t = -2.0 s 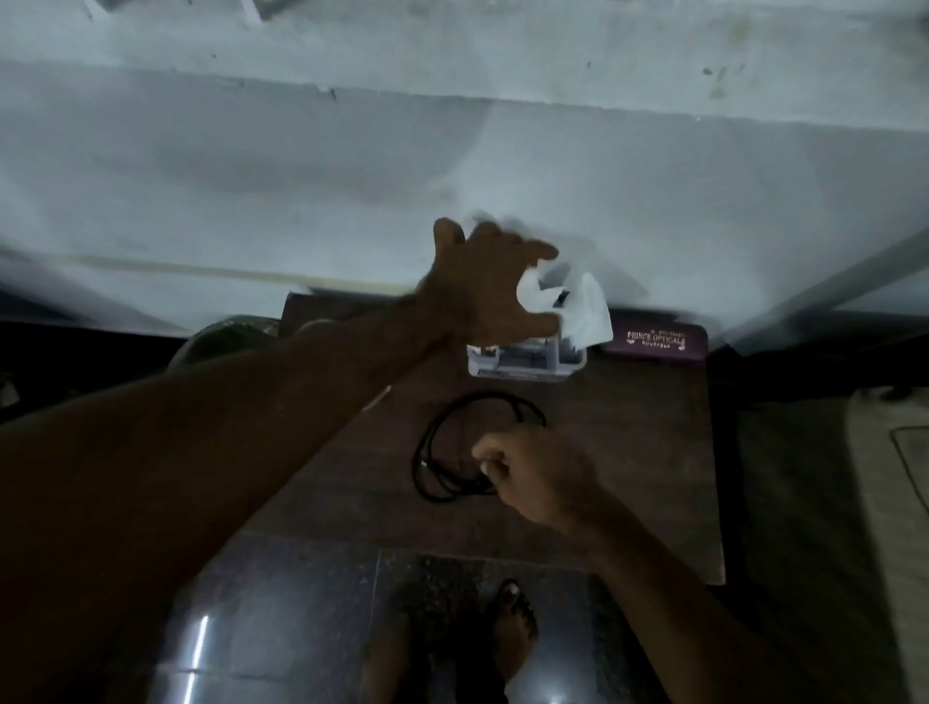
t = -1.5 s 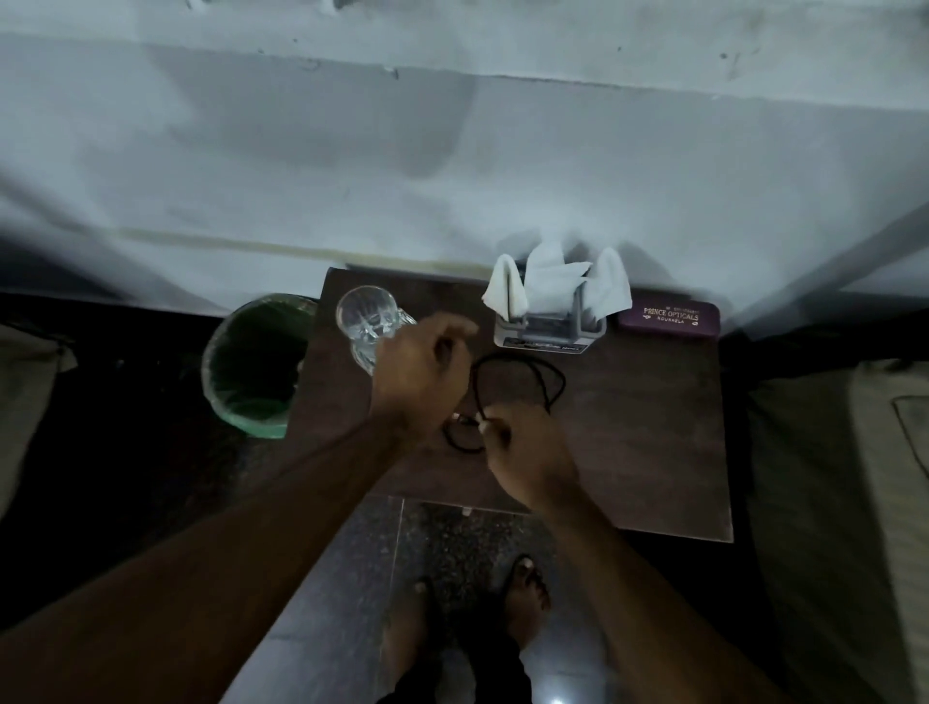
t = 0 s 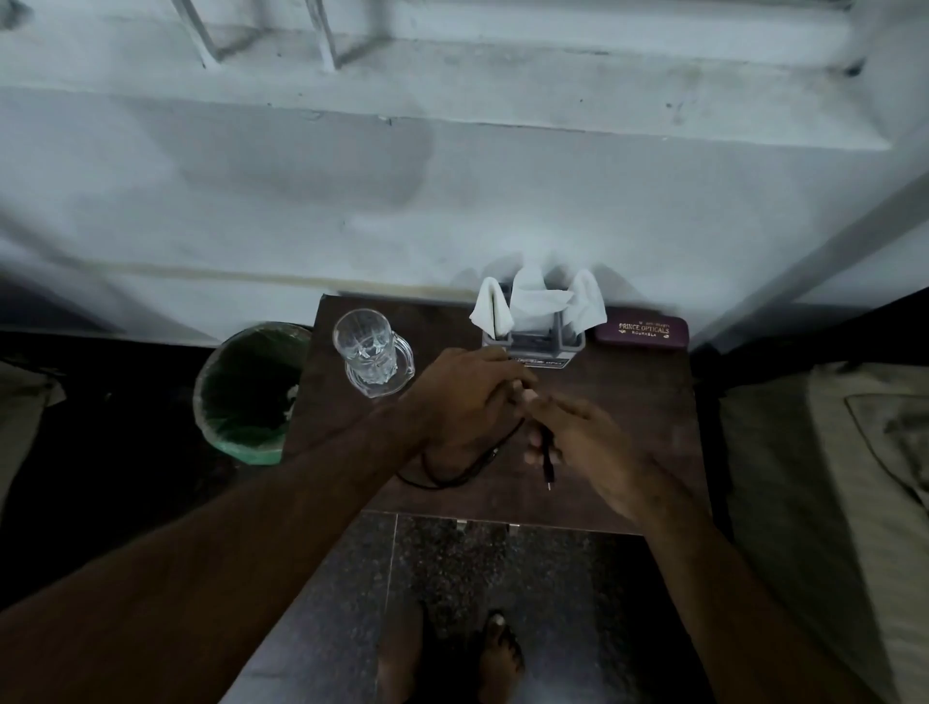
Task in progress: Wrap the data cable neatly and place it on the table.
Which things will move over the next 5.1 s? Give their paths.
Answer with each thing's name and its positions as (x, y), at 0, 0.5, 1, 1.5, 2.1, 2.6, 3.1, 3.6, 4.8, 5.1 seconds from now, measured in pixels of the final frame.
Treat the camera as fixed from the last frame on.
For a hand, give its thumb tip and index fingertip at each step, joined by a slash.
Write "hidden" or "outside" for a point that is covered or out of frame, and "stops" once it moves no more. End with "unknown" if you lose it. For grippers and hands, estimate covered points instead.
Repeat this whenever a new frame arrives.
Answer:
black data cable: (486, 453) (524, 402) (515, 399) (520, 416) (527, 429) (555, 412) (548, 390) (576, 377) (560, 405) (628, 380)
left hand: (517, 388)/(531, 382) (504, 404)/(509, 425) (464, 393)/(484, 355) (516, 387)/(537, 391) (529, 353)/(528, 371) (544, 405)/(548, 410) (545, 332)/(545, 355) (557, 387)/(553, 392) (536, 358)/(502, 382) (492, 397)/(460, 407)
right hand: (525, 395)/(511, 417) (591, 344)/(602, 335) (567, 383)/(540, 376) (596, 386)/(587, 339) (574, 374)/(555, 391) (596, 355)/(582, 346) (573, 340)/(562, 357) (578, 357)/(573, 358) (571, 359)/(550, 384) (652, 344)/(646, 348)

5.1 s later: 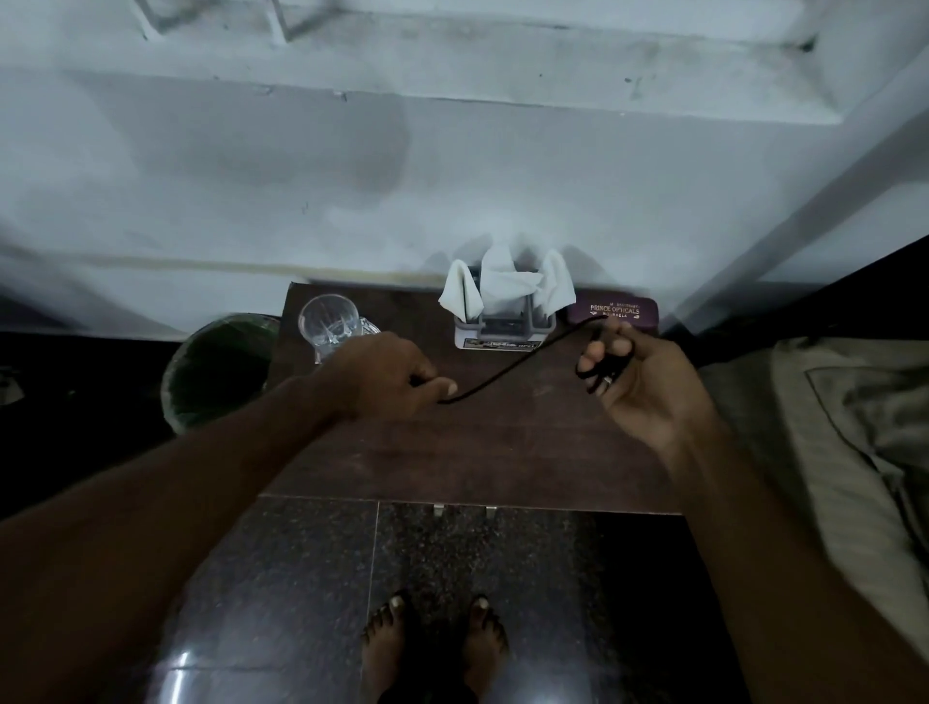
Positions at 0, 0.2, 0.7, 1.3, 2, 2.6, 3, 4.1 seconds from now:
black data cable: (592, 357) (575, 335) (507, 402) (531, 382) (536, 380) (522, 375) (531, 359) (513, 393)
left hand: (458, 378)/(428, 390) (469, 388)/(438, 405) (501, 314)/(451, 353) (521, 357)/(535, 384) (518, 363)/(508, 366) (503, 361)/(516, 362) (508, 341)/(506, 351) (502, 379)/(480, 389)
right hand: (616, 321)/(608, 325) (609, 301)/(602, 298) (516, 369)/(497, 412) (556, 346)/(529, 373) (545, 364)/(530, 351) (548, 350)/(530, 357) (549, 339)/(529, 348) (546, 359)/(545, 373)

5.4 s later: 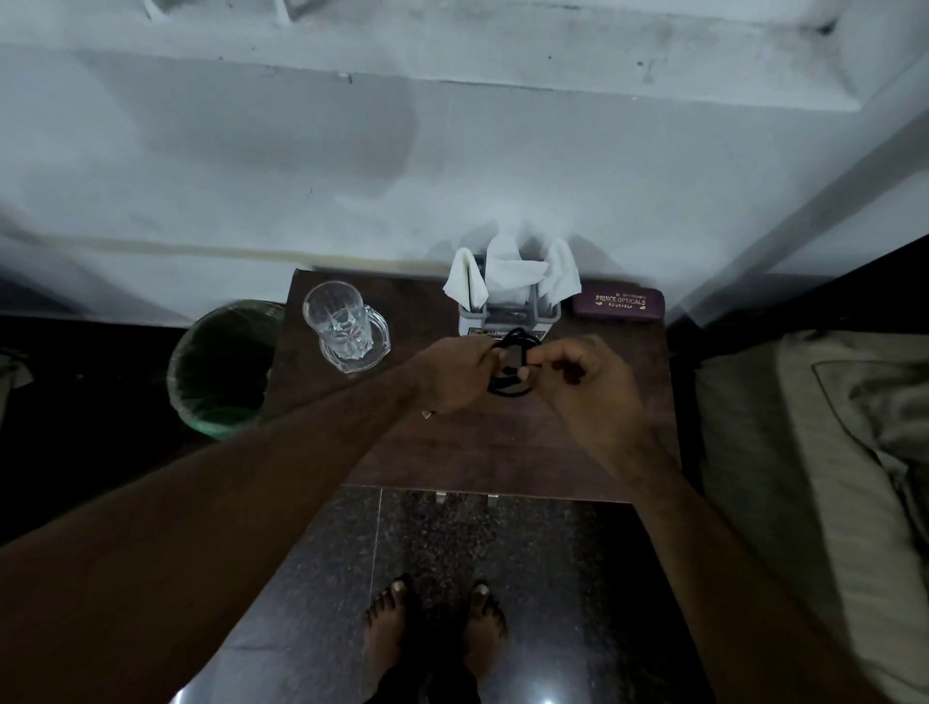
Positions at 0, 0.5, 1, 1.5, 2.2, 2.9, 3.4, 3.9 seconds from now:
black data cable: (512, 363) (530, 343) (513, 373) (526, 369) (532, 371) (533, 381) (534, 371) (537, 364)
left hand: (500, 346)/(496, 361) (517, 331)/(525, 353) (505, 355)/(502, 360) (487, 338)/(507, 338) (511, 367)/(513, 342) (519, 372)/(531, 358) (523, 352)/(520, 342) (503, 353)/(515, 346)
right hand: (527, 370)/(528, 358) (521, 380)/(511, 358) (532, 356)/(510, 355) (545, 350)/(524, 357) (551, 353)/(531, 349) (536, 359)/(519, 363) (546, 345)/(521, 355) (563, 343)/(545, 351)

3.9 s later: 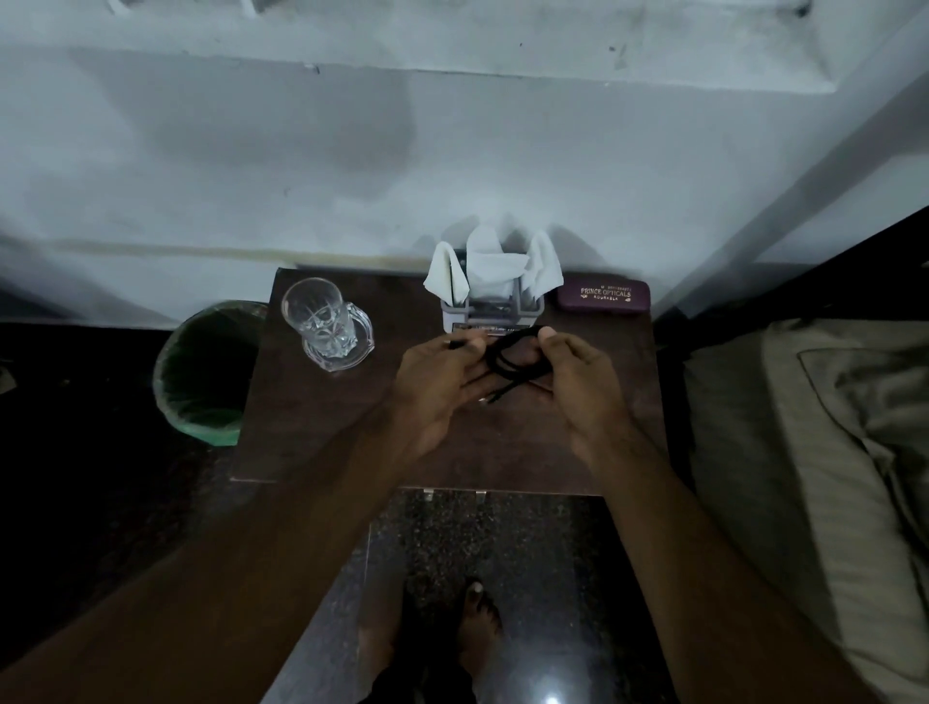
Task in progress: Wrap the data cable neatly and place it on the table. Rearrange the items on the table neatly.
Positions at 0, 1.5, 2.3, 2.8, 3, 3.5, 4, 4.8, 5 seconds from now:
black data cable: (517, 357) (556, 368) (587, 371) (588, 357) (586, 356) (590, 350) stops
clear drinking glass with glass coaster: (325, 322) (325, 322) (325, 322) (325, 322) (325, 322) (325, 322) (325, 322) (306, 291) (301, 284)
left hand: (482, 347)/(494, 339) (562, 350)/(556, 354) (577, 381)/(574, 352) (577, 357)/(567, 340) (574, 355)/(560, 340) (576, 355)/(560, 332) (403, 425)/(378, 415) (308, 339)/(290, 297) (301, 334)/(280, 285)
right hand: (543, 335)/(525, 344) (570, 363)/(556, 353) (606, 368)/(612, 354) (604, 365)/(611, 348) (600, 362)/(610, 346) (607, 353)/(610, 333) (409, 384)/(423, 347) (317, 330)/(328, 293) (308, 323)/(321, 288)

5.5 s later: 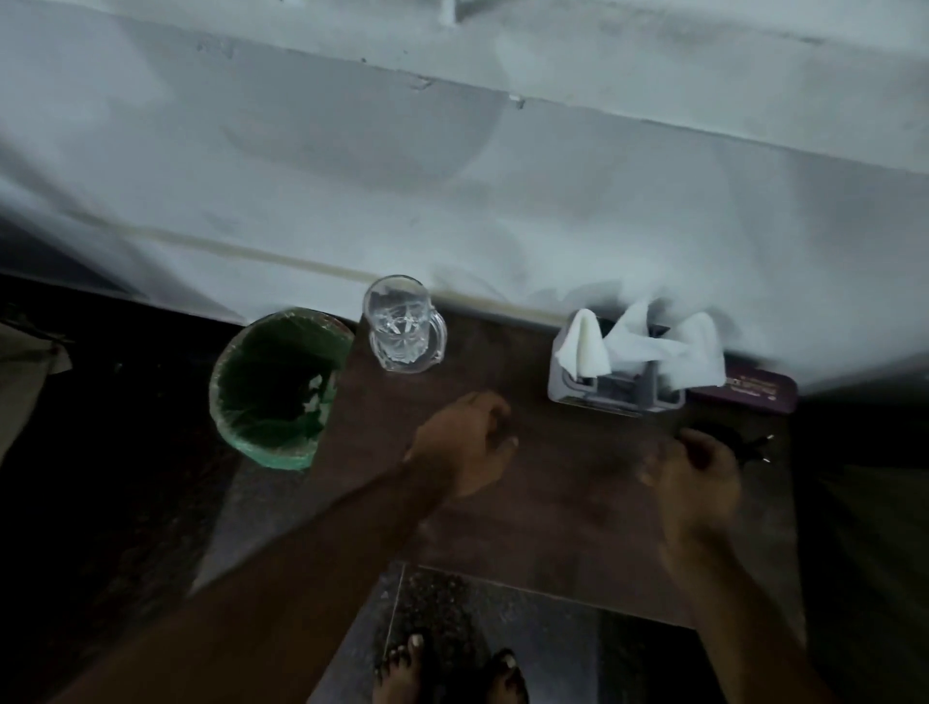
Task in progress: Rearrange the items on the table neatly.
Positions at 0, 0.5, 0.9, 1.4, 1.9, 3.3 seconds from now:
black data cable: (721, 444) (721, 444) (721, 444) (715, 451) (595, 384) (606, 373)
grey holder with white napkins: (624, 364) (574, 353) (502, 332) stops
purple eyeglass case: (748, 388) (748, 388) (748, 388) (748, 388) (748, 388) (692, 405)
left hand: (517, 443)/(508, 411) (532, 375)/(523, 350) (478, 359)/(448, 329) (588, 478)/(598, 445) (574, 453)/(585, 388) (627, 423)/(629, 403)
right hand: (666, 440)/(679, 429) (607, 386)/(605, 379) (544, 360)/(549, 340) (715, 495)/(709, 453) (614, 403)/(596, 382) (668, 403)/(714, 399)

